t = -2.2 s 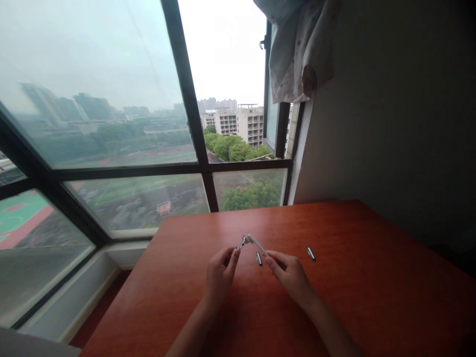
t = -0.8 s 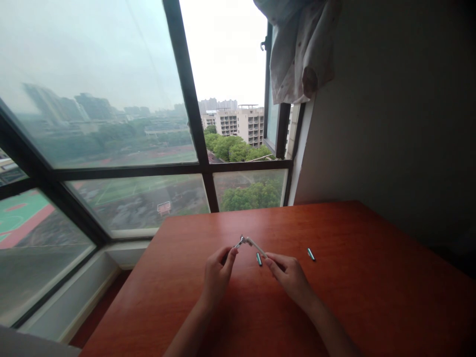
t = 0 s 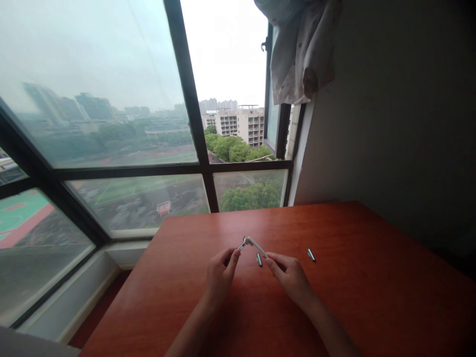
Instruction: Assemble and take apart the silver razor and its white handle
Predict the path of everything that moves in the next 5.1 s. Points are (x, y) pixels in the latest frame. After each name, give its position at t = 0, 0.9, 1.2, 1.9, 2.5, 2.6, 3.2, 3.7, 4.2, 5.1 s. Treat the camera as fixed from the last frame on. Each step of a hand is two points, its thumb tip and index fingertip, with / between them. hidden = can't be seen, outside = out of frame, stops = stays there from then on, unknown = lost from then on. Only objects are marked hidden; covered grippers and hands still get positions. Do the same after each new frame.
right hand: (268, 259)/(264, 268) (269, 259)/(262, 267) (269, 258)/(267, 274) (269, 258)/(264, 267) (269, 258)/(263, 258) (269, 258)/(263, 257) (269, 259)/(262, 256) (269, 259)/(261, 257) (268, 259)/(263, 267) (269, 258)/(267, 272)

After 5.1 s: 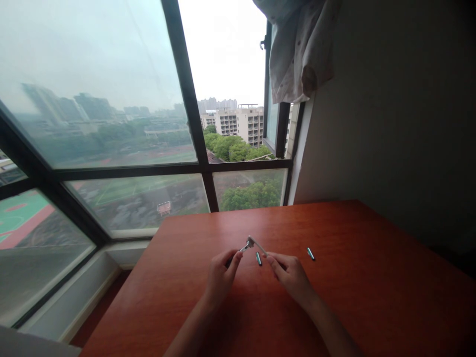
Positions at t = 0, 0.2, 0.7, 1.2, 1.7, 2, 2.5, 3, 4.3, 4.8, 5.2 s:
right hand: (269, 257)/(266, 271) (268, 258)/(266, 271) (267, 258)/(267, 274) (269, 257)/(263, 268) (269, 257)/(262, 268) (269, 257)/(261, 267) (270, 257)/(261, 266) (269, 257)/(261, 266) (269, 256)/(262, 267) (268, 257)/(266, 272) (268, 258)/(262, 260)

